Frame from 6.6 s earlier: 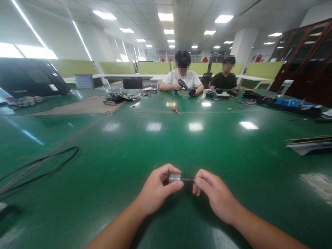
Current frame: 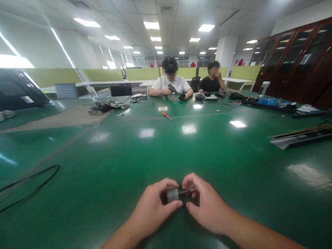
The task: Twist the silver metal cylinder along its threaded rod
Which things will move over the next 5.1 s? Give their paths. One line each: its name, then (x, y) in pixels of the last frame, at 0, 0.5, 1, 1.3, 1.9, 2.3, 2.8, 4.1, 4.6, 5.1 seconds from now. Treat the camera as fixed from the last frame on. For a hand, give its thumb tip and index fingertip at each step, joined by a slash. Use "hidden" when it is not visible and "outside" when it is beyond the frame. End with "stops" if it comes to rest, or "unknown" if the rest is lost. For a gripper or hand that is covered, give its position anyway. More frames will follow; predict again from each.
right hand: (191, 205)/(184, 189) (187, 202)/(181, 197) (187, 201)/(183, 200) (187, 202)/(183, 200) (187, 202)/(184, 201) (187, 202)/(185, 201) (187, 203)/(186, 201) (186, 201)/(187, 201) (185, 200)/(187, 200) (185, 198)/(185, 197)

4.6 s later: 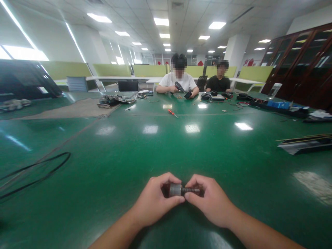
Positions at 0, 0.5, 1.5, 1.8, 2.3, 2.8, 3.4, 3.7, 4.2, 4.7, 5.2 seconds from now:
left hand: (185, 199)/(181, 188) (184, 197)/(180, 186) (184, 196)/(180, 186) (183, 196)/(180, 186) (183, 195)/(179, 185) stops

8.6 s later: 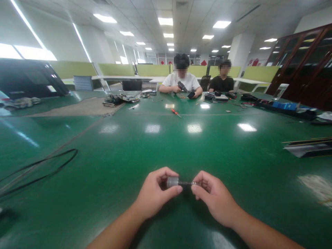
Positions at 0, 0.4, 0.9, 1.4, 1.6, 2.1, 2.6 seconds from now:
right hand: (192, 186)/(194, 189) (192, 186)/(195, 189) (192, 185)/(195, 189) (193, 185)/(196, 188) (194, 185)/(196, 188) (194, 186)/(196, 188) (207, 177)/(208, 184)

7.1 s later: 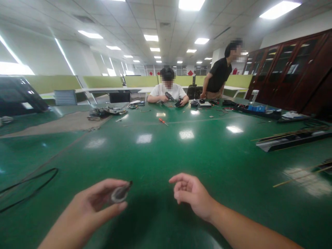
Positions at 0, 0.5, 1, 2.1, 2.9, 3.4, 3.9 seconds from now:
right hand: (175, 196)/(171, 184) (182, 201)/(174, 180) (180, 200)/(174, 192) (178, 200)/(173, 198) stops

